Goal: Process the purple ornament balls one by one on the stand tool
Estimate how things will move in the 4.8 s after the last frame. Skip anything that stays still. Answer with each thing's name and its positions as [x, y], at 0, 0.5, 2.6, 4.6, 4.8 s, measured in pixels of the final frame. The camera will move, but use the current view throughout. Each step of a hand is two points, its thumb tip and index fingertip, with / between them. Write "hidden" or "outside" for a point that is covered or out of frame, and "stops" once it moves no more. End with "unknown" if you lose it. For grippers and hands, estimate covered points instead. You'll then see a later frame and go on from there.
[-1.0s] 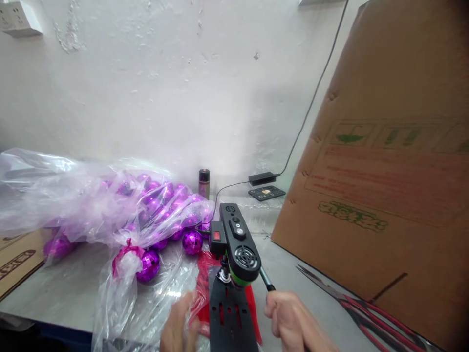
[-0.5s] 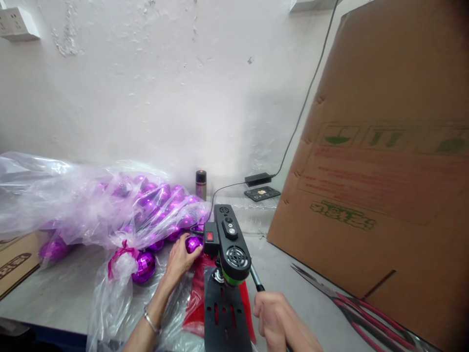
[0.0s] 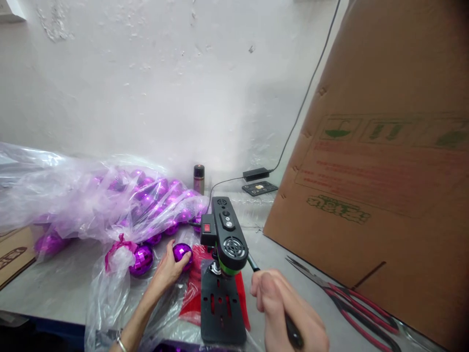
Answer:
purple faceted ornament ball: [182, 256] [201, 274] [225, 300] hidden hidden
left hand: [189, 251]/[179, 243] [196, 266]/[199, 259] [229, 319]/[216, 277] [209, 296]/[204, 282] unknown

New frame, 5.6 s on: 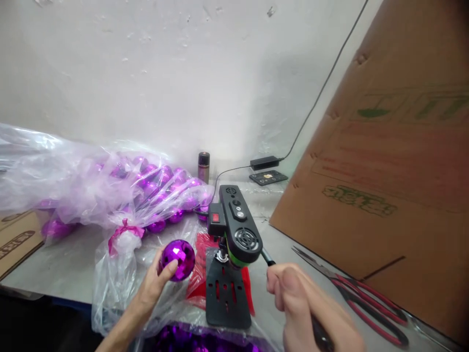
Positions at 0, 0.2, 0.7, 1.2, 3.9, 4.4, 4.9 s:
purple faceted ornament ball: [178, 260] [200, 277] [217, 282] [206, 273] [228, 287] stops
left hand: [176, 254]/[174, 245] [201, 275]/[195, 260] [223, 300]/[207, 261] [201, 272]/[202, 262] [226, 300]/[219, 264] stops

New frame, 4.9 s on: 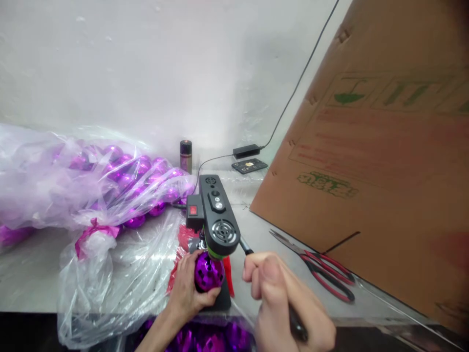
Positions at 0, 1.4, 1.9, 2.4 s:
purple faceted ornament ball: [134, 218] [136, 212] [147, 230] hidden
left hand: [210, 282]/[201, 250] [141, 215]/[134, 206] [144, 220]/[147, 218] unknown

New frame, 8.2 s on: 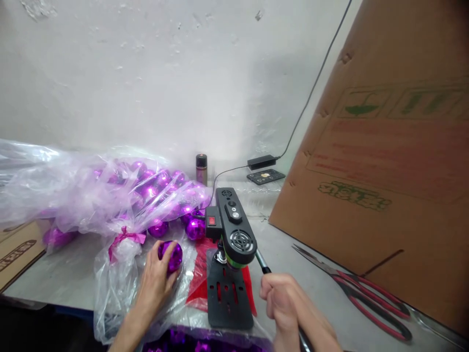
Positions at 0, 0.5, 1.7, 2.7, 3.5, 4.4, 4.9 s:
purple faceted ornament ball: [171, 256] [182, 265] [221, 281] [229, 288] stops
left hand: [174, 265]/[174, 244] [187, 264]/[178, 249] [229, 293]/[214, 263] [235, 305]/[219, 264] stops
right hand: [275, 281]/[266, 318] [275, 282]/[273, 322] [270, 276]/[270, 313] [270, 270]/[270, 306] [278, 277]/[270, 316] [279, 281]/[262, 318] [283, 278]/[268, 320]

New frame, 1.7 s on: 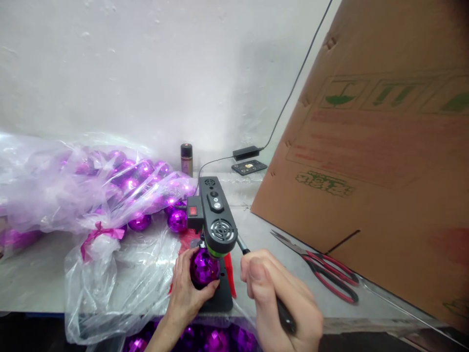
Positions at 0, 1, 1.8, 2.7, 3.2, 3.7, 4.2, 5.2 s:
purple faceted ornament ball: [205, 268] [213, 274] [213, 275] [213, 275] [213, 275] [213, 274] [204, 279] hidden
black-handled drill press lever: [257, 270] [258, 269] [255, 270] [254, 269] [253, 269] [247, 270] [259, 272] [253, 269]
left hand: [212, 279]/[199, 251] [218, 288]/[204, 252] [219, 288]/[206, 253] [216, 286]/[205, 253] [217, 286]/[205, 252] [216, 287]/[204, 253] [209, 293]/[194, 258] outside/[183, 332]
right hand: [249, 263]/[248, 300] [249, 258]/[248, 293] [257, 264]/[247, 302] [257, 267]/[240, 304] [261, 265]/[246, 305] [254, 283]/[237, 321] [253, 256]/[255, 301] [252, 268]/[254, 314]

